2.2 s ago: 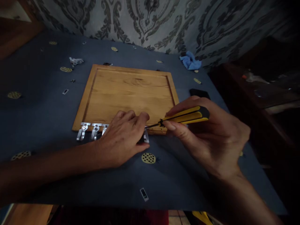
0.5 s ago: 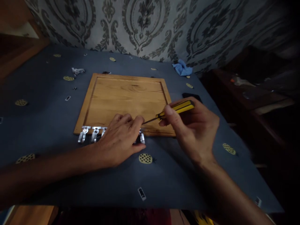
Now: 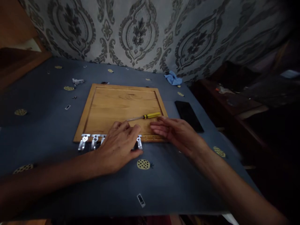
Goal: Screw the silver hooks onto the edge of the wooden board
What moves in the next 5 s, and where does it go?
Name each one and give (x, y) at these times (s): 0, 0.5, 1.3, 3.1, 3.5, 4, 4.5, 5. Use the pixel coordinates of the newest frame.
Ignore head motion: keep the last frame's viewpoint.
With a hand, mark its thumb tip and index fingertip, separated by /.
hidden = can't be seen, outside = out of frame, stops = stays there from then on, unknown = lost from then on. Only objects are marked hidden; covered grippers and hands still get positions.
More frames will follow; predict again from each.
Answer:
small metal screw: (74, 97) (74, 97) hidden hidden (74, 90) (120, 119) (125, 123) (135, 126)
left hand: (139, 148)/(138, 137) (140, 149)/(138, 137) (86, 96)/(85, 92) unknown
right hand: (157, 115)/(155, 122) (146, 142)/(136, 137) (146, 143)/(137, 137) (148, 146)/(138, 136) (146, 145)/(136, 135) (145, 144)/(137, 135) (147, 143)/(138, 136) (149, 135)/(150, 119)

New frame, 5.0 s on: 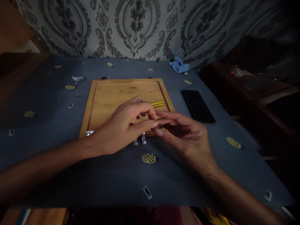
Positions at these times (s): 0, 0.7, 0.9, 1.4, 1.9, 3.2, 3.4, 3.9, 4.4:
small metal screw: (138, 121) (154, 125) (152, 127) (146, 133) hidden hidden hidden hidden hidden
left hand: (157, 121)/(154, 125) (141, 145)/(141, 124) (144, 150)/(144, 125) (146, 145)/(145, 124) (144, 142)/(145, 124) (141, 141)/(145, 123) (141, 140)/(145, 123) (142, 140)/(144, 124) (143, 142)/(144, 125)
right hand: (152, 130)/(152, 113) (153, 127)/(153, 124) (153, 128)/(152, 125) (149, 135)/(146, 132) (147, 134)/(145, 134) (146, 136)/(142, 135) (146, 134)/(141, 134) (146, 135)/(140, 136) (146, 135)/(141, 137)

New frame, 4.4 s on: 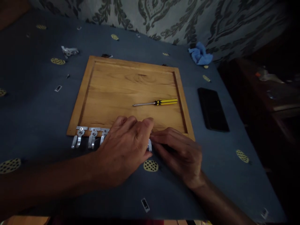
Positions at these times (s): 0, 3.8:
left hand: (146, 146)/(153, 128) (152, 151)/(148, 124)
right hand: (152, 139)/(146, 143) (156, 146)/(155, 127)

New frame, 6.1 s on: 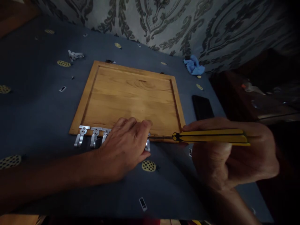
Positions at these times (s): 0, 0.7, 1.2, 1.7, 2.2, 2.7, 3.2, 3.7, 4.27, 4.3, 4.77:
yellow and black screwdriver: hidden (194, 132) (193, 134) (194, 141) (190, 150) (184, 149) (187, 145) (192, 143) (200, 137) (199, 137) (199, 143)
left hand: (144, 150)/(149, 133) (145, 150)/(148, 135) (145, 150)/(149, 134) (145, 149)/(149, 132) (149, 152)/(149, 132) (151, 154)/(145, 138) (152, 153)/(147, 134) (145, 150)/(147, 130) (144, 149)/(149, 132) stops

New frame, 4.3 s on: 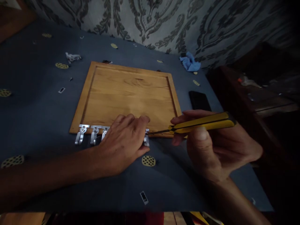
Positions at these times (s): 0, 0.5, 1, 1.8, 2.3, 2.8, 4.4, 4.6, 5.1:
yellow and black screwdriver: (191, 126) (190, 130) (190, 132) (182, 128) (189, 128) (195, 128) hidden (194, 126) (187, 126)
right hand: (192, 126)/(182, 112) (182, 131)/(182, 124) (171, 138)/(180, 126) (174, 134)/(166, 118) unknown

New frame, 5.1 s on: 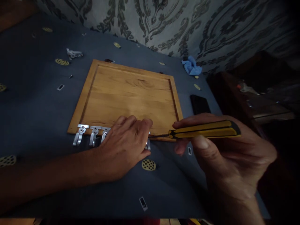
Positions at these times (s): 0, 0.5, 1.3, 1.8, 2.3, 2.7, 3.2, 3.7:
yellow and black screwdriver: (195, 132) (195, 132) (195, 133) (211, 137) (196, 136) (193, 137) stops
right hand: (185, 133)/(184, 125) (180, 134)/(189, 126) (182, 134)/(191, 124) (206, 134)/(195, 128) (186, 135)/(181, 131) (181, 135)/(178, 131) (173, 134)/(180, 132) (172, 140)/(181, 132)

